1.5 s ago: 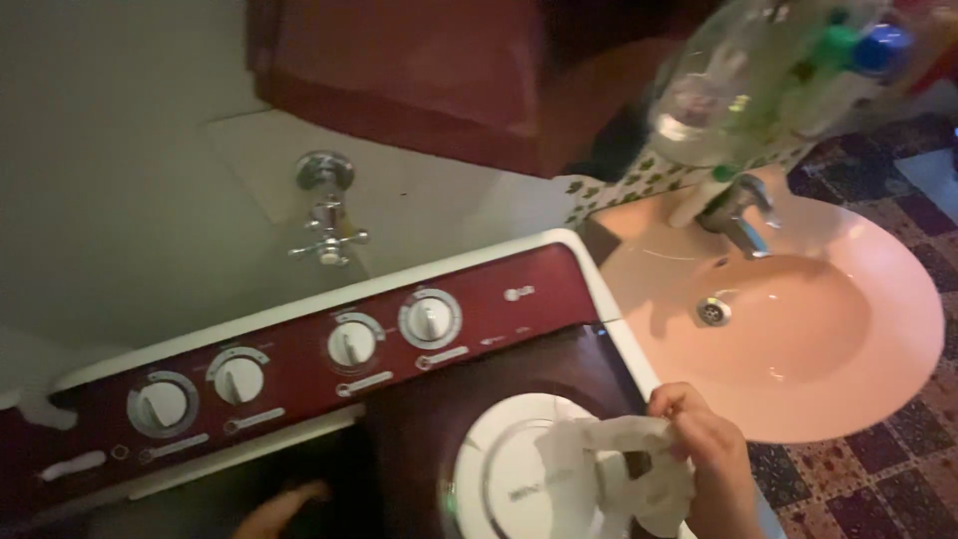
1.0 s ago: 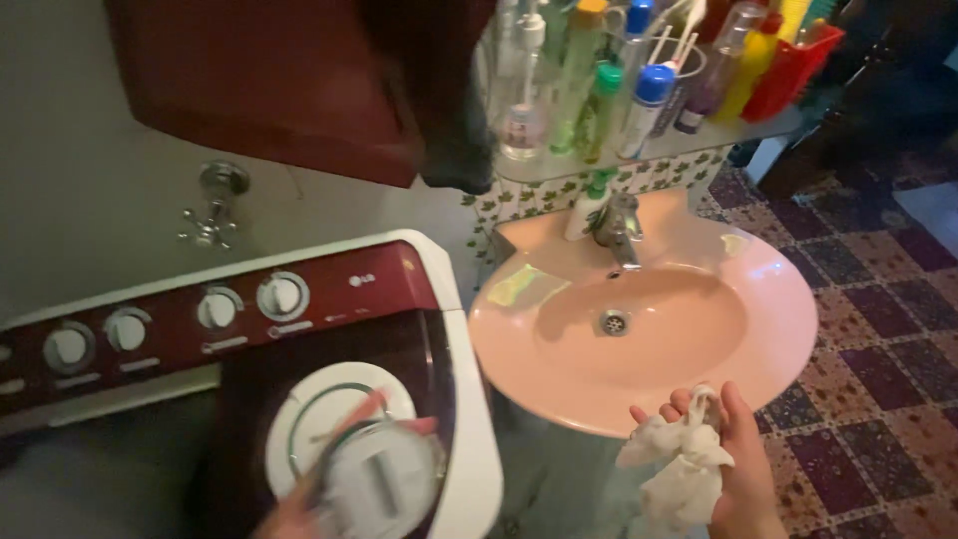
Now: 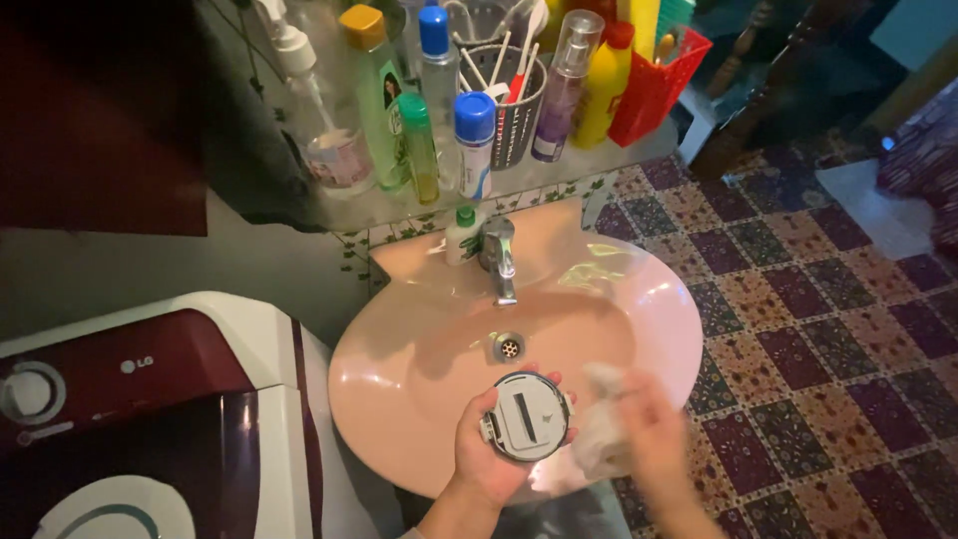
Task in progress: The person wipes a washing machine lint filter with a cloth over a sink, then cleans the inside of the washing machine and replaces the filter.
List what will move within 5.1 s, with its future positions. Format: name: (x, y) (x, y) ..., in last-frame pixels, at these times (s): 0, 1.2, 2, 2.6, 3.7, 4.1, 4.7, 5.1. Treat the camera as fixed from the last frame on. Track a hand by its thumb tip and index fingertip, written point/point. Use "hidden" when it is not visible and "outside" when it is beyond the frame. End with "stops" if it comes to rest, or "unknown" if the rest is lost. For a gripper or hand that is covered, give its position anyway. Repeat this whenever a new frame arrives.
round teal and white lint filter: (525, 416) (527, 368) (538, 373) (525, 346) (509, 353) (531, 370) (542, 359) (549, 362)
small white cloth: (602, 424) (559, 375) (565, 375) (522, 348) (518, 368) (545, 352) (539, 384) (555, 380)
left hand: (491, 394)/(532, 368) (495, 359)/(521, 335) (520, 356)/(518, 349) (506, 357)/(508, 341) (505, 367)/(507, 349) (509, 370)/(514, 354) (523, 368)/(527, 355) (534, 371)/(537, 356)
right hand: (622, 399)/(614, 382) (568, 371)/(555, 355) (561, 346)/(547, 341) (539, 374)/(521, 348) (535, 374)/(524, 344) (553, 349)/(541, 333) (552, 390)/(540, 369) (570, 381)/(554, 357)

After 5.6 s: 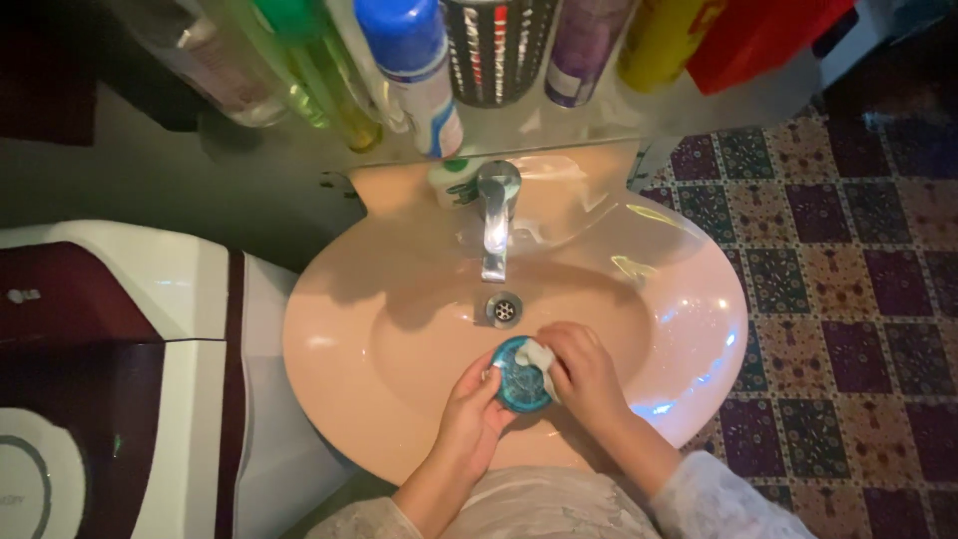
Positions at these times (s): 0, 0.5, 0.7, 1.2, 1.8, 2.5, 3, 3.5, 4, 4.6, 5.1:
round teal and white lint filter: (521, 376) (507, 361) (518, 386) (506, 372) (486, 365) (522, 366) (498, 421) (506, 384) (490, 379) (500, 383) (515, 389)
small white cloth: (539, 362) (504, 396) (525, 372) (517, 377) (541, 411) hidden hidden (498, 349) (508, 375) (532, 407) (570, 421)
left hand: (492, 367)/(506, 349) (481, 365)/(494, 346) (491, 374)/(507, 355) (484, 368)/(500, 351) (461, 366)/(473, 343) (469, 351)/(510, 336) (467, 355)/(502, 347) (478, 349)/(511, 337) (462, 352)/(495, 336) (463, 354)/(480, 353) (475, 365)/(523, 367)
right hand: (549, 372)/(537, 347) (529, 400)/(510, 378) (540, 373)/(524, 353) (537, 383)/(522, 360) (545, 384)/(521, 353) (489, 415)/(463, 390) (491, 395)/(468, 364) (515, 367)/(499, 347) (519, 408)/(506, 391) (525, 398)/(522, 368) (558, 374)/(544, 360)

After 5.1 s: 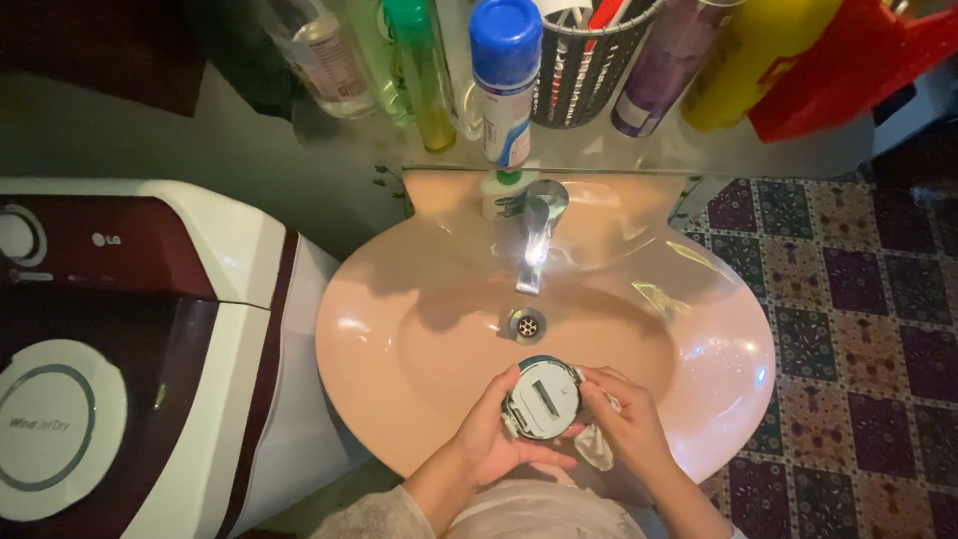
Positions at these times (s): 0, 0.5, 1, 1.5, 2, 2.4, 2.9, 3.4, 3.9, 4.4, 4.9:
round teal and white lint filter: (543, 398) (538, 409) (537, 400) (502, 354) (511, 370) (512, 351) (530, 328) (520, 322) (487, 343) stops
small white cloth: (596, 437) (587, 395) (575, 431) (557, 456) (575, 461) (580, 371) (603, 290) (603, 328) (514, 318) (540, 325) (660, 301)
left hand: (507, 369)/(554, 377) (517, 385)/(559, 375) (523, 399)/(554, 360) (464, 346)/(505, 312) (469, 351)/(516, 306) (492, 317)/(515, 320) (518, 301)/(529, 297) (515, 311)/(513, 294) (481, 340)/(476, 326) (479, 340)/(478, 328) (486, 343)/(485, 326)
right hand: (588, 389)/(575, 374) (568, 381)/(573, 373) (560, 387)/(560, 391) (536, 438)/(537, 434) (547, 409)/(542, 424) (572, 328)/(561, 328) (597, 245)/(565, 243) (610, 299)/(599, 302) (510, 296)/(512, 299) (556, 294)/(535, 303) (619, 295)/(623, 275)

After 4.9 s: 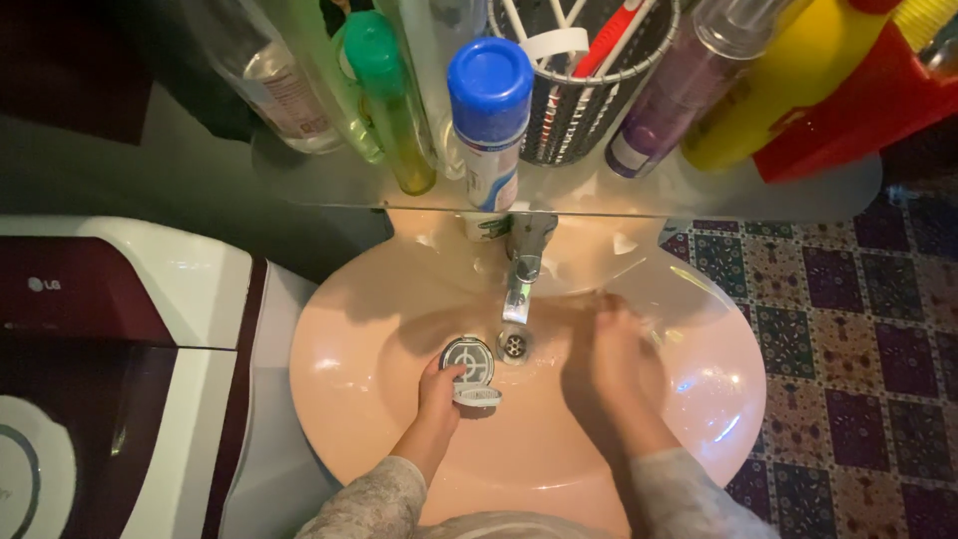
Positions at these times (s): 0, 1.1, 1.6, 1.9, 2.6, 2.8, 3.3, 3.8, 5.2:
round teal and white lint filter: (469, 370) (448, 369) (449, 369) (448, 371) (490, 363) (525, 355) (507, 345) (472, 349) (491, 373)
small white cloth: (644, 335) (505, 344) (497, 338) (513, 340) (505, 346) (555, 328) (561, 340) (498, 352) (534, 350)
left hand: (463, 368)/(461, 348) (440, 362)/(439, 346) (441, 365)/(439, 347) (442, 367)/(439, 349) (481, 350)/(485, 335) (522, 330)/(526, 320) (499, 322)/(503, 313) (462, 333)/(459, 333) (478, 351)/(481, 330)
right hand: (603, 327)/(607, 305) (496, 323)/(498, 327) (502, 326)/(493, 323) (516, 309)/(504, 320) (508, 343)/(495, 328) (556, 338)/(545, 318) (563, 331)/(558, 323) (500, 356)/(495, 346) (557, 346)/(534, 285)

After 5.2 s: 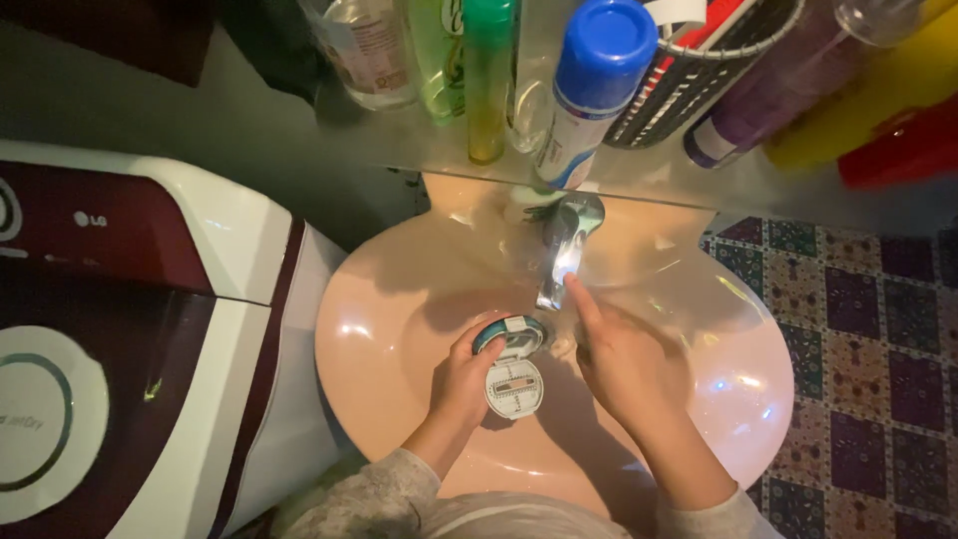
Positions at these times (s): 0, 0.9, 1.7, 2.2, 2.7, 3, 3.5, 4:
round teal and white lint filter: (510, 364) (528, 344) (524, 346) (542, 347) (520, 356) (517, 354) (518, 353) (518, 363)
small white cloth: (564, 344) (548, 388) (541, 375) (557, 365) (556, 411) (572, 388) (521, 430) (528, 436)
left hand: (499, 339)/(504, 318) (512, 357)/(531, 320) (511, 353)/(530, 320) (527, 351)/(544, 322) (515, 343)/(520, 321) (513, 339)/(514, 316) (511, 357)/(515, 327) (516, 353)/(519, 330)
right hand: (588, 343)/(573, 278) (527, 387)/(527, 388) (531, 383)/(537, 386) (541, 370)/(555, 373) (541, 390)/(550, 380) (564, 375)/(577, 369) (523, 435)/(514, 412) (524, 439)/(526, 428)

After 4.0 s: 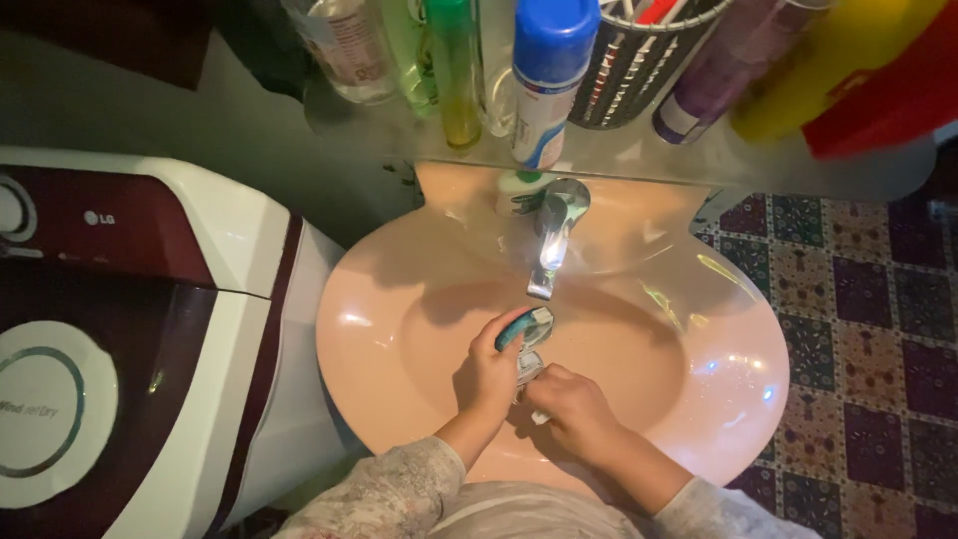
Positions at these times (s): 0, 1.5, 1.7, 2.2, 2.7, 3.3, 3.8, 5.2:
round teal and white lint filter: (525, 344) (534, 342) (532, 344) (537, 349) (542, 359) (537, 368) (536, 363) (542, 387)
small white cloth: (539, 415) (603, 376) (602, 380) (577, 365) (580, 364) (535, 339) (540, 346) hidden
left hand: (523, 334)/(525, 312) (525, 326)/(526, 302) (523, 328)/(524, 303) (525, 326)/(526, 314) (530, 333)/(532, 323) (511, 324)/(533, 328) (517, 333)/(533, 315) (520, 346)/(545, 355)
right hand: (536, 417)/(537, 407) (607, 353)/(602, 341) (600, 362)/(591, 351) (550, 353)/(544, 372) (576, 307)/(585, 345) (554, 365)/(543, 344) (547, 361)/(539, 350) (543, 356)/(542, 358)

